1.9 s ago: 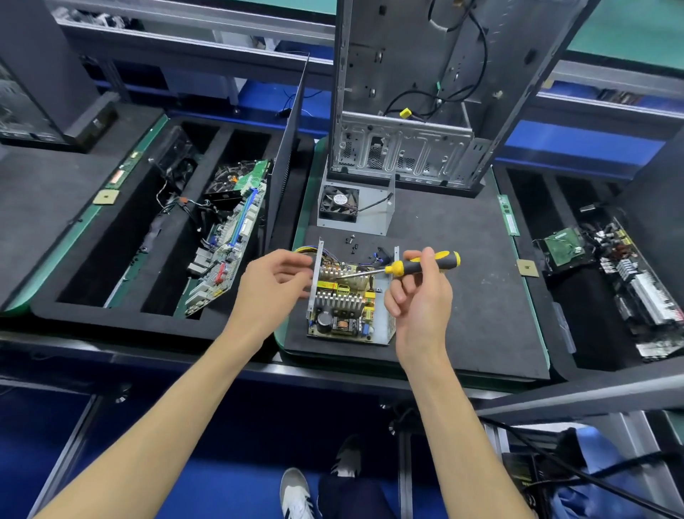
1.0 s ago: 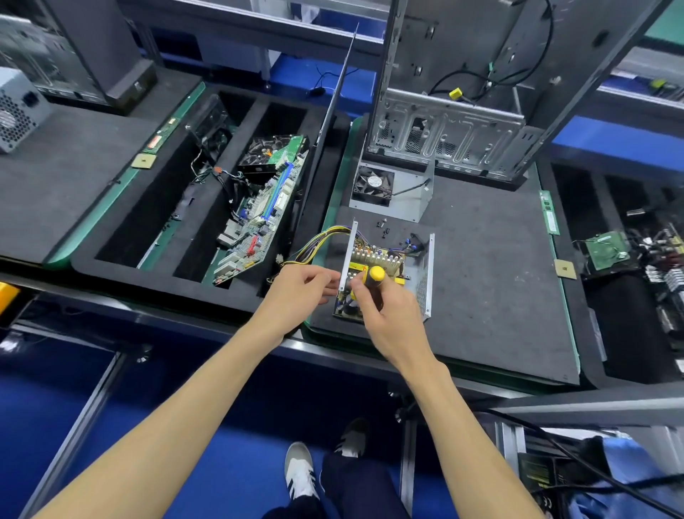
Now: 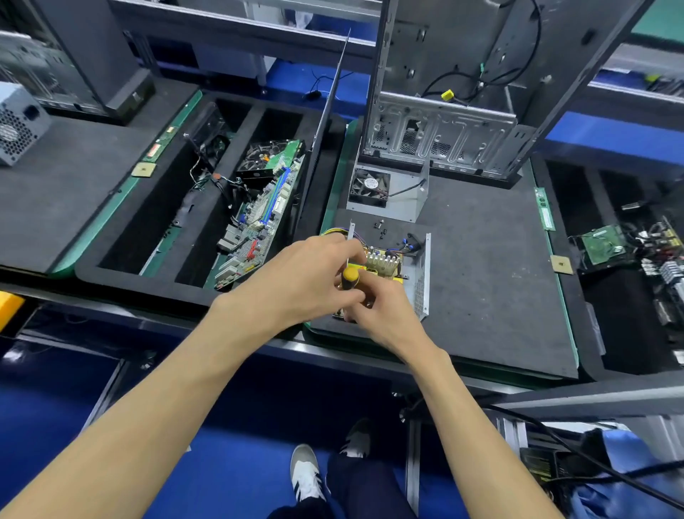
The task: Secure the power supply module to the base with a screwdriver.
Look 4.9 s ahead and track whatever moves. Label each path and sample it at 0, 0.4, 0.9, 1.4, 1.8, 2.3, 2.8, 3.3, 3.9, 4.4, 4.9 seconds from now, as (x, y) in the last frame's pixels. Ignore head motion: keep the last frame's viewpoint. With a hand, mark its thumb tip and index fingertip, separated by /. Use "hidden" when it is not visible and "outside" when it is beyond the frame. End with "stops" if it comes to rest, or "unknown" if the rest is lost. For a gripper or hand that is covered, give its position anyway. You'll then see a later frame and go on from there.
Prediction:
yellow and black screwdriver: (351, 277) (347, 275) (349, 276) (357, 275) (351, 271) (367, 281) (344, 266) (344, 268) (361, 251) (388, 255) (405, 297)
left hand: (359, 288)/(359, 270) (356, 280)/(351, 273) (362, 282)/(358, 271) (361, 290)/(366, 274) (372, 267)/(333, 269) (355, 285)/(371, 280) (342, 267)/(363, 262) (346, 262)/(343, 255) (371, 256)/(377, 243) (359, 281)/(355, 252) (369, 288)/(360, 272)
right hand: (345, 294)/(337, 293) (342, 293)/(338, 290) (344, 291)/(339, 288) (348, 293)/(341, 292) (334, 296)/(338, 290) (344, 292)/(348, 294) (344, 284)/(341, 279) (338, 284)/(361, 276) (356, 274)/(367, 283) (369, 251)/(369, 268) (384, 288)/(383, 295)

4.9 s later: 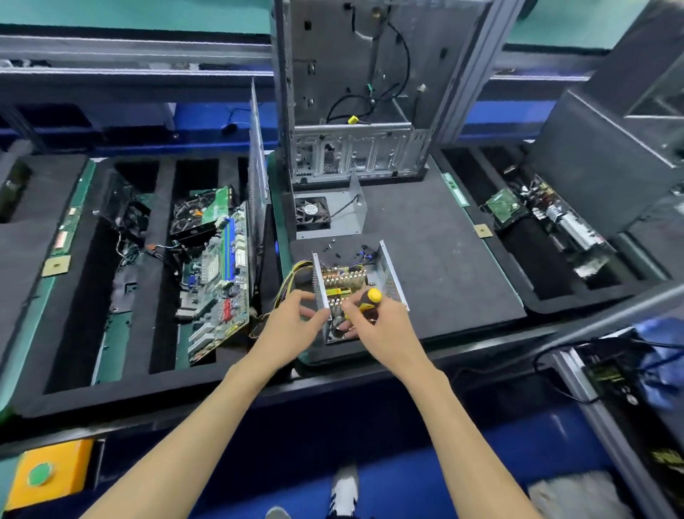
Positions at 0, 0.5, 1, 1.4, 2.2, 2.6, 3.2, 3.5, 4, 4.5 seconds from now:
yellow and black screwdriver: (364, 304) (348, 305) (347, 304) (342, 307) (335, 305) (329, 308) (322, 305) (322, 313) (317, 303) (315, 298)
left hand: (330, 306)/(315, 294) (331, 310)/(314, 297) (322, 312)/(311, 296) (313, 311)/(303, 296) (305, 309)/(296, 294) (307, 309)/(298, 295) (320, 311)/(329, 294) (333, 312)/(327, 299) (331, 296)/(314, 291) (310, 298)/(325, 289)
right hand: (344, 302)/(345, 309) (333, 319)/(332, 321) (330, 307)/(337, 335) (321, 312)/(330, 332) (313, 309)/(318, 331) (309, 314)/(316, 331) (305, 326)/(313, 329) (314, 330)/(308, 325) (308, 323)/(303, 312) (306, 315)/(318, 320)

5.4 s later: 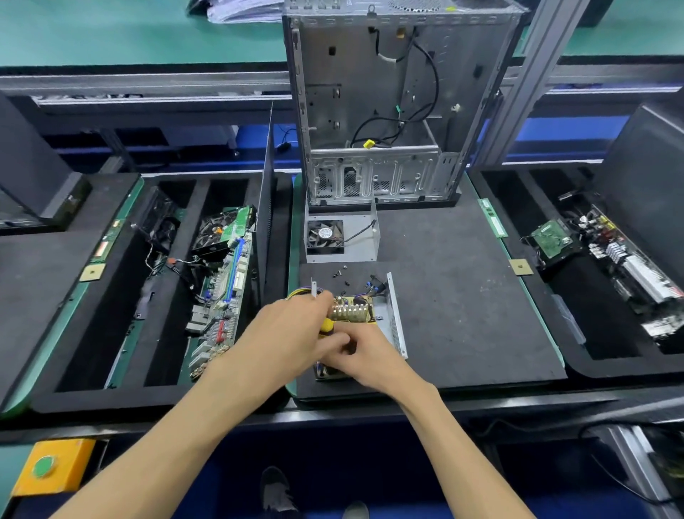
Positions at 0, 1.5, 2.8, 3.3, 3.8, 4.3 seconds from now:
yellow and black screwdriver: (326, 326) (330, 326) (380, 241) (408, 238) (404, 242) (405, 229)
left hand: (344, 335)/(326, 316) (343, 320)/(335, 324) (339, 290)/(372, 296) (323, 268)/(332, 262) (337, 270)/(334, 273) (344, 252)/(343, 249)
right hand: (319, 351)/(325, 354) (316, 350)/(323, 352) (371, 240)/(384, 258) (414, 229)/(397, 236) (411, 233)/(394, 241) (411, 218)/(394, 226)

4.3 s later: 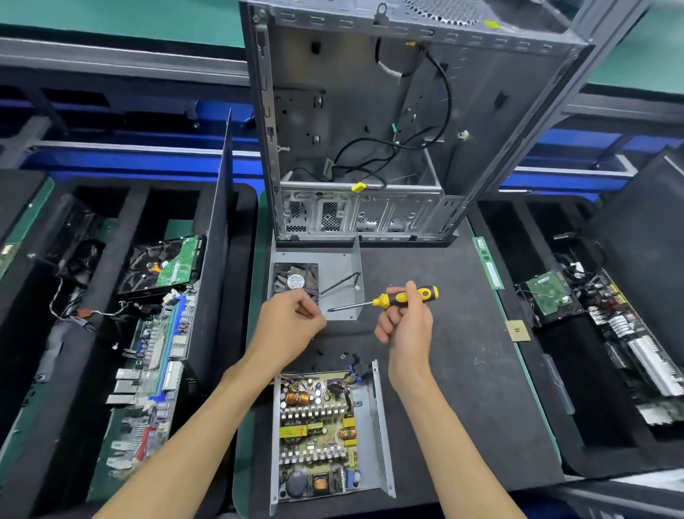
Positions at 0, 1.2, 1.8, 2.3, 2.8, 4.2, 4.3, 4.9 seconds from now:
yellow and black screwdriver: (398, 299) (409, 312) (447, 316) (442, 299) (385, 321) (370, 357) (369, 355) (376, 364)
small screw: (324, 314) (355, 312) (386, 306) (367, 321) hidden hidden hidden hidden
left hand: (319, 319)/(319, 319) (354, 313)/(362, 309) (363, 383)/(375, 349) (360, 414)/(368, 395) (349, 465)/(370, 472) (378, 371)/(396, 348) (393, 370)/(379, 344) (376, 370)/(384, 356)
right hand: (406, 285)/(384, 294) (418, 301)/(403, 308) (457, 306)/(448, 315) (450, 283)/(430, 297) (375, 319)/(379, 338) (364, 373)/(357, 370) stops

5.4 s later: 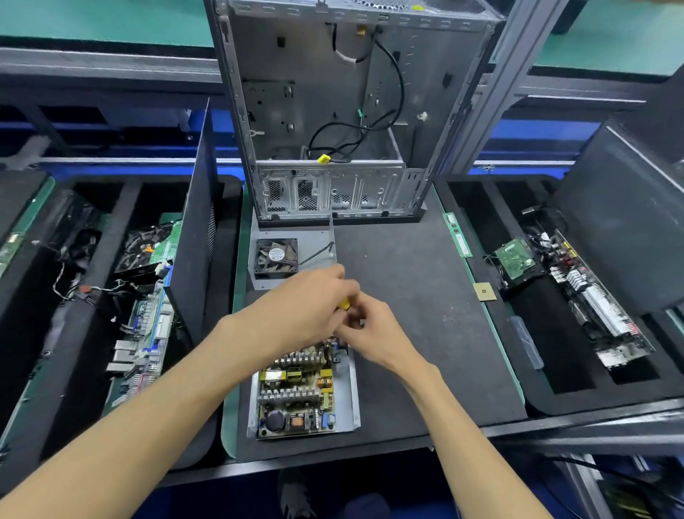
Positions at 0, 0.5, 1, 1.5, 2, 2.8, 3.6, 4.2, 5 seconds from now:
yellow and black screwdriver: (344, 305) (339, 300) (349, 297) (375, 289) (385, 284) (376, 272) (378, 276) (378, 278) (372, 277)
left hand: (341, 307)/(344, 303) (352, 301)/(332, 296) (325, 268)/(320, 285) (278, 314)/(290, 311) (329, 311)/(322, 310) (310, 269)/(315, 266) (314, 270)/(314, 266) (277, 331)/(270, 314) (272, 322)/(259, 335)
right hand: (331, 322)/(330, 316) (333, 319)/(331, 318) (334, 298)/(335, 305) (386, 281)/(371, 283) (395, 277)/(382, 278) (390, 264)/(376, 265) (391, 268)/(376, 267) (388, 272)/(377, 271) (383, 268)/(370, 270)

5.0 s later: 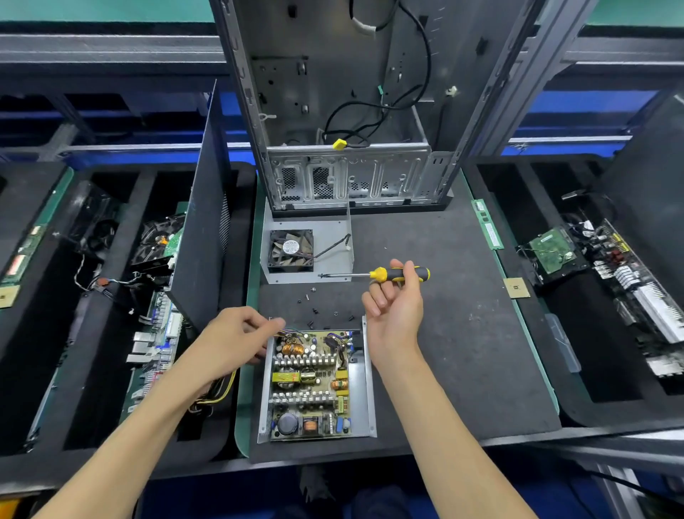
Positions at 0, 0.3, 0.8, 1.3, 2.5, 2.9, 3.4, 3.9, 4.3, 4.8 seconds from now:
yellow and black screwdriver: (391, 275) (370, 265) (328, 262) (307, 277) (291, 291) (273, 297) (267, 294) (281, 294) stops
small screw: (322, 275) (299, 298) (293, 308) hidden hidden hidden hidden hidden hidden hidden
left hand: (284, 321)/(271, 334) (291, 343)/(273, 334) (288, 342)/(285, 335) (277, 338)/(283, 338) (276, 340)/(284, 329) (274, 315)/(260, 271) (294, 282)/(246, 294) (294, 294)/(275, 286) (280, 295)/(275, 294) (292, 301)/(284, 290)
right hand: (404, 265)/(389, 267) (380, 251)/(363, 259) (322, 250)/(312, 262) (296, 277)/(300, 286) (280, 295)/(286, 295) (260, 310)/(275, 300) (273, 312)/(266, 301) (283, 315)/(275, 313) (272, 315)/(279, 311) (284, 312)/(284, 312)

